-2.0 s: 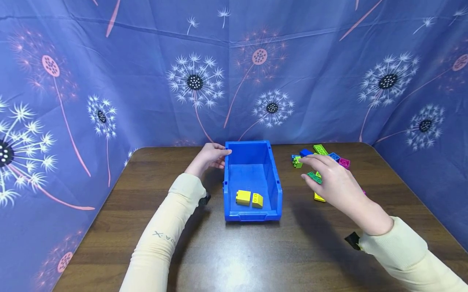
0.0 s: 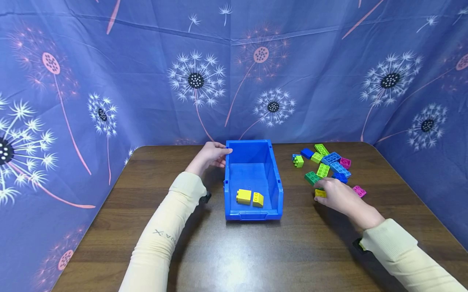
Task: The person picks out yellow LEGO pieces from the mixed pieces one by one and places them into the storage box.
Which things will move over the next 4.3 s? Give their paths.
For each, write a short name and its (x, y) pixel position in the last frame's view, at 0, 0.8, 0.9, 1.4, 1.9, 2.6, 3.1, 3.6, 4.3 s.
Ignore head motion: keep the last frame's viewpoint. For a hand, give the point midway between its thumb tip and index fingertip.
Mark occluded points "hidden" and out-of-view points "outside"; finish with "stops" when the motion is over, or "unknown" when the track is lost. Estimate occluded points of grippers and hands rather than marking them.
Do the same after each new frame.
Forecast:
yellow LEGO brick: (320, 194) (319, 193) (319, 193) (320, 192) (319, 191) (316, 185) (313, 181) (310, 177) (300, 167)
right hand: (321, 195) (322, 195) (322, 196) (321, 195) (320, 193) (318, 187) (315, 182) (310, 177) (300, 166)

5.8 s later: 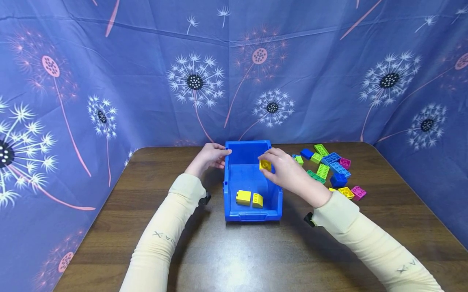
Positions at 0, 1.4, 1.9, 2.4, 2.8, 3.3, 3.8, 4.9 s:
yellow LEGO brick: (265, 165) (250, 177) (249, 183) hidden hidden hidden (246, 189) (249, 188)
right hand: (264, 166) (249, 181) (248, 186) (250, 187) (249, 188) (249, 191) (248, 191) (251, 182)

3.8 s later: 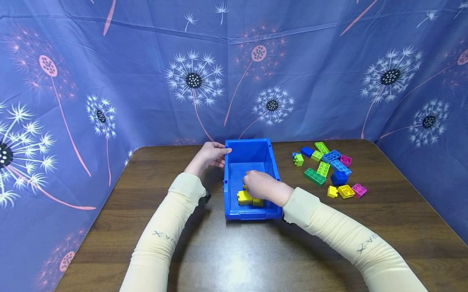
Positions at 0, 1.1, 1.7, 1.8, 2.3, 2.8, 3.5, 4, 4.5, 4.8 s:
right hand: (248, 190) (250, 181) (255, 171) (256, 169) (269, 159) (282, 159) (308, 158) (326, 162) (335, 165) (339, 169)

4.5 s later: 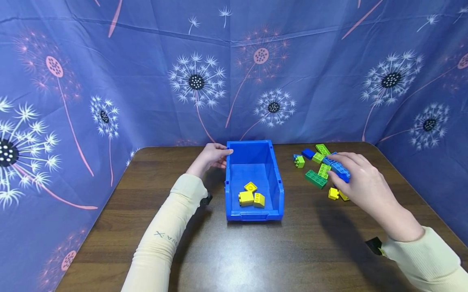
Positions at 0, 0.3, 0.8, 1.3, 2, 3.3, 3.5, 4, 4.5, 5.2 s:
right hand: (336, 167) (340, 170) (341, 177) (338, 183) (338, 189) (337, 198) (337, 197) (337, 195) (336, 194) (334, 189)

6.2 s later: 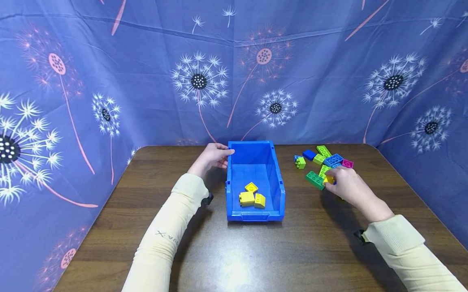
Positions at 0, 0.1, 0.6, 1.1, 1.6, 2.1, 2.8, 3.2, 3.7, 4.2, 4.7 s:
yellow LEGO brick: (328, 179) (328, 178) (322, 173) (315, 167) (307, 162) (299, 158) (286, 157) (279, 160) (271, 167) (265, 173) (263, 175)
right hand: (332, 181) (332, 180) (328, 174) (320, 167) (314, 162) (305, 158) (290, 158) (283, 162) (273, 168) (268, 175) (265, 177)

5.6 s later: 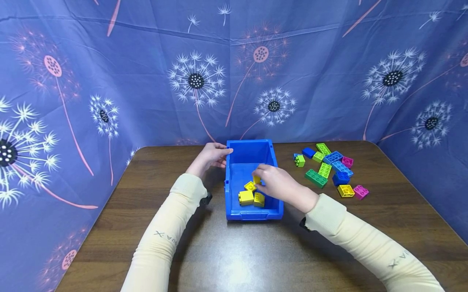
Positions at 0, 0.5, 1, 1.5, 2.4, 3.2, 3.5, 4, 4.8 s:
yellow LEGO brick: (257, 178) (256, 183) (257, 185) (258, 187) (264, 185) stops
right hand: (258, 184) (257, 188) (257, 189) (257, 189) (258, 186) (267, 173) (273, 169) (287, 164) (317, 162)

